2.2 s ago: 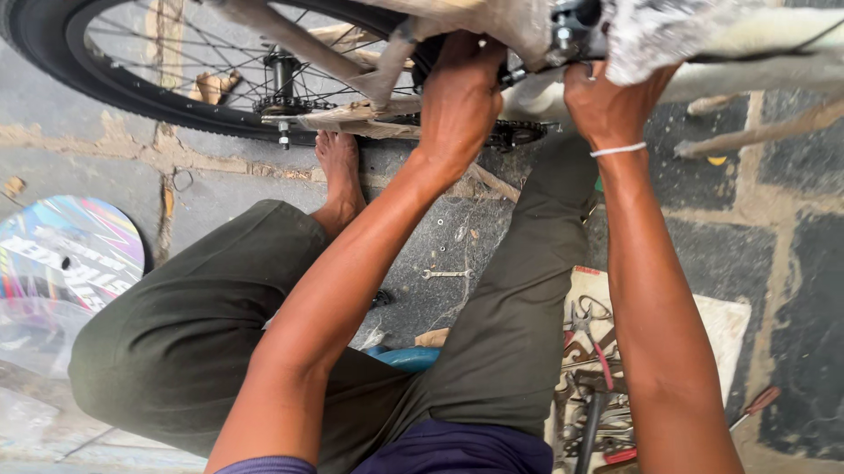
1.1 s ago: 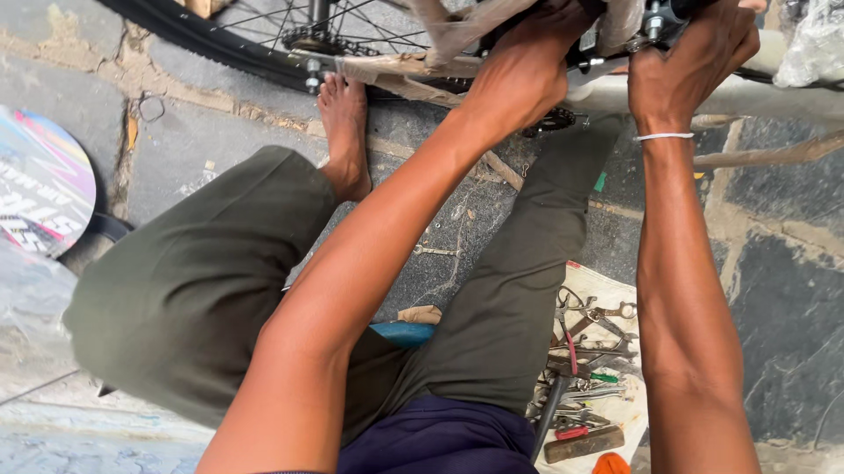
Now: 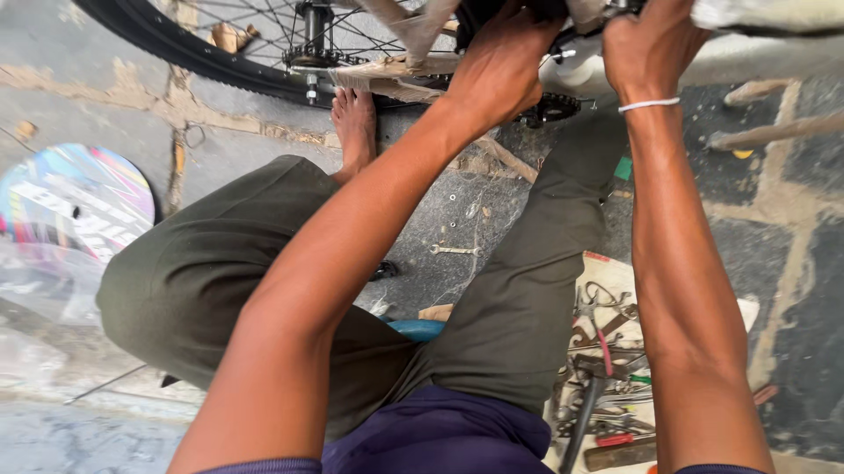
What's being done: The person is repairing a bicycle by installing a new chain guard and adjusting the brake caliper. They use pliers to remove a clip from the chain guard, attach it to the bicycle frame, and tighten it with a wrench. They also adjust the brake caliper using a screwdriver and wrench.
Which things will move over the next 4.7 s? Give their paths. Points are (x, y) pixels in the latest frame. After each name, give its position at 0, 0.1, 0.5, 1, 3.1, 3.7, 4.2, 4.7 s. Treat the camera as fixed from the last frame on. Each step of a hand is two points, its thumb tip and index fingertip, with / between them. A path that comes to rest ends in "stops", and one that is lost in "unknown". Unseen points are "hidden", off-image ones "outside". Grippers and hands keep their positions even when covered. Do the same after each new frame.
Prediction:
left hand: (527, 64)/(560, 17) (514, 79)/(535, 37) (483, 71)/(492, 26) (468, 60)/(488, 4) outside outside outside/(499, 5) outside

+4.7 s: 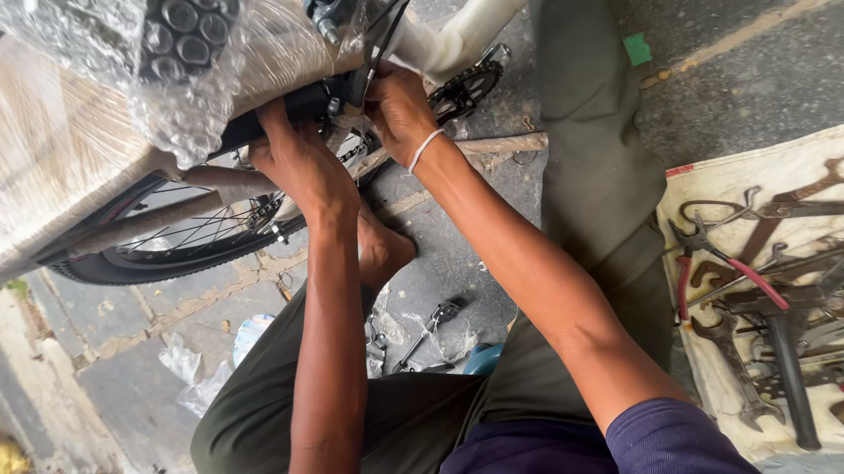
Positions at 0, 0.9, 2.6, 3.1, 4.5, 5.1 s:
left hand: (266, 98)/(302, 107) (360, 137)/(307, 114) (382, 108)/(362, 94) (381, 117)/(348, 97) (359, 118)/(308, 106) (356, 120)/(307, 104)
right hand: (352, 85)/(347, 72) (358, 105)/(341, 97) (477, 219)/(468, 208) (471, 225)/(463, 216) (357, 101)/(347, 89) (348, 105)/(340, 96)

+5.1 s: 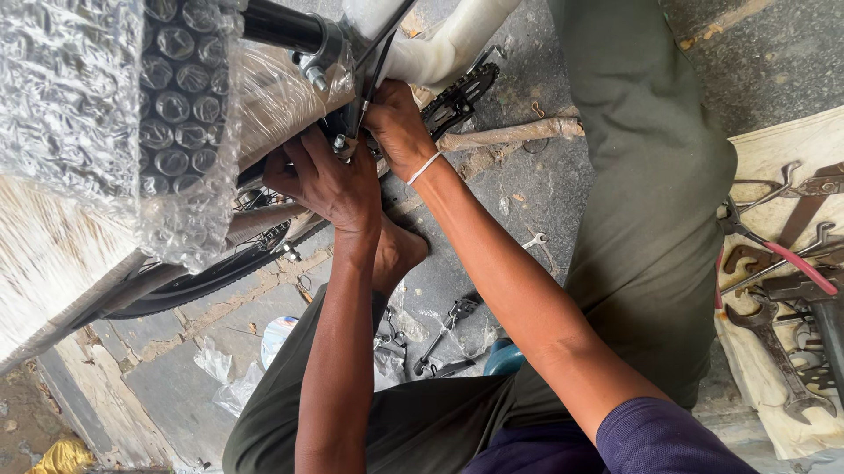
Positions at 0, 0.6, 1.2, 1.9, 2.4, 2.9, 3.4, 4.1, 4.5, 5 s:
silver double-ended ring spanner: hidden hidden hidden hidden outside outside (751, 264) (488, 202) (461, 243) (435, 158)
left hand: (355, 123)/(304, 112) (356, 120)/(301, 111) (356, 118)/(310, 110) (366, 139)/(308, 111) (365, 145)/(319, 105) unknown
right hand: (347, 108)/(338, 100) (364, 94)/(351, 91) (367, 102)/(352, 99) (358, 113)/(344, 100) (402, 104)/(400, 94) (742, 243)/(749, 227) (832, 211)/(835, 204) (507, 235)/(498, 211) (471, 232)/(448, 230) (442, 168)/(444, 169)

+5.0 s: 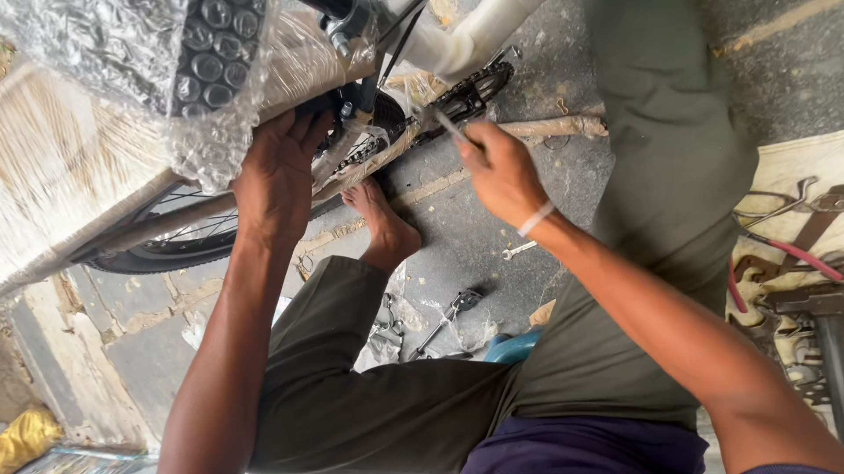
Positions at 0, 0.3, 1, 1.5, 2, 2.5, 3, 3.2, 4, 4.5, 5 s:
silver double-ended ring spanner: (462, 138) (402, 150) (403, 158) (461, 109) (414, 158) (392, 154) (392, 160) (432, 156) (435, 153) (456, 143) (468, 138)
left hand: (278, 123)/(292, 102) (283, 124)/(296, 102) (281, 125)/(298, 104) (281, 125)/(301, 109) (281, 123)/(296, 104) (286, 120)/(299, 100) (283, 128)/(300, 108) (289, 128)/(308, 104) (283, 126)/(302, 105) (285, 123)/(303, 106) (288, 125)/(311, 102)
right hand: (464, 152)/(466, 154) (395, 133)/(399, 131) (393, 135)/(385, 137) (407, 109)/(412, 122) (384, 121)/(376, 100) (394, 140)/(388, 104) (391, 132)/(391, 116) (384, 112)/(390, 113) (403, 109)/(403, 111) (409, 106)/(414, 116) (399, 99)/(401, 103)

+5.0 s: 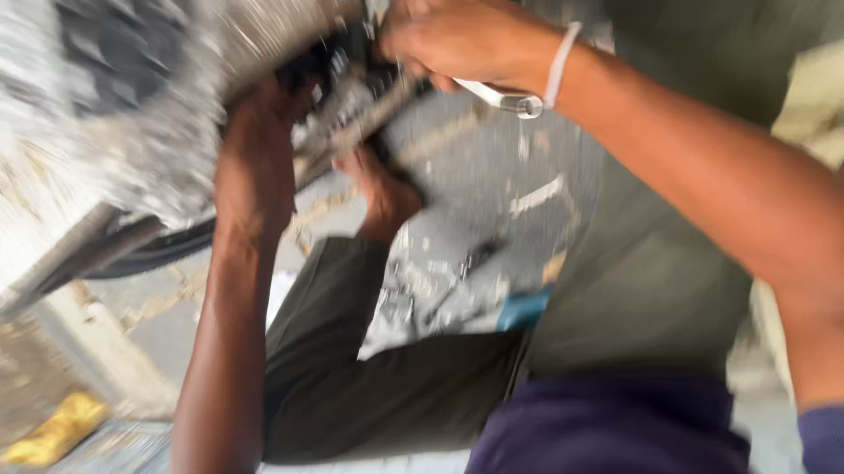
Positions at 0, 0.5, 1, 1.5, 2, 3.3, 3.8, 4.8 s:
silver double-ended ring spanner: (468, 84) (469, 73) (451, 106) (387, 125) (378, 117) (400, 109) (378, 110) (460, 88)
left hand: (259, 91)/(281, 60) (263, 87)/(270, 49) (303, 98)/(300, 48) (308, 105)/(300, 46) (311, 105)/(297, 47) (316, 106)/(297, 49) (315, 106)/(297, 49) (329, 109)/(309, 49)
right hand: (384, 45)/(386, 50) (375, 59)/(369, 62) (368, 51)/(377, 46) (363, 73)/(359, 60) (374, 85)/(372, 61) (373, 61)/(352, 17) (380, 90)/(366, 59) (410, 42)/(412, 44)

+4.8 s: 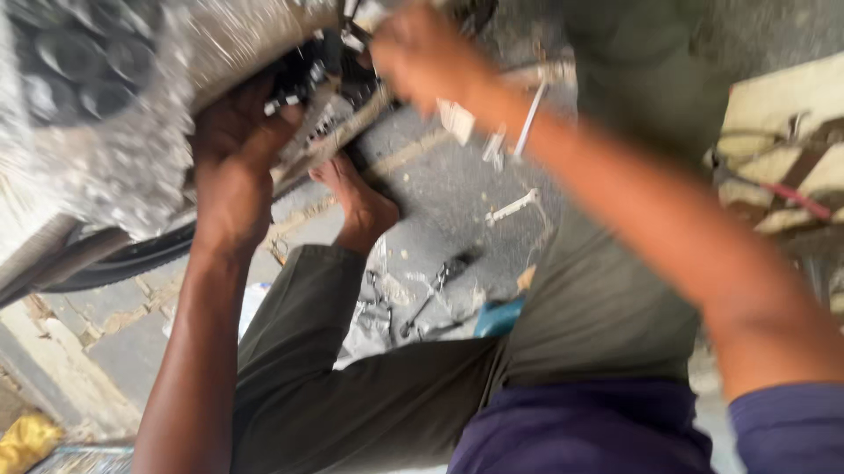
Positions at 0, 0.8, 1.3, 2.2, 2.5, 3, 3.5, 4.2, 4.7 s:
silver double-ended ring spanner: (435, 103) (359, 123) (386, 116) (440, 98) (361, 129) (403, 109) (446, 88) (405, 100) (438, 79)
left hand: (304, 123)/(284, 63) (303, 115)/(291, 56) (296, 120)/(279, 68) (300, 120)/(271, 74) (330, 110)/(273, 71) (326, 91)/(289, 69) (318, 97)/(294, 78) (306, 89)/(288, 91) (307, 91)/(294, 91)
right hand: (386, 57)/(388, 60) (365, 107)/(355, 69) (381, 102)/(369, 74) (359, 90)/(378, 100) (373, 110)/(360, 77) (385, 82)/(383, 70) (376, 55)/(387, 61) (379, 69)/(393, 71) (367, 73)/(375, 90)

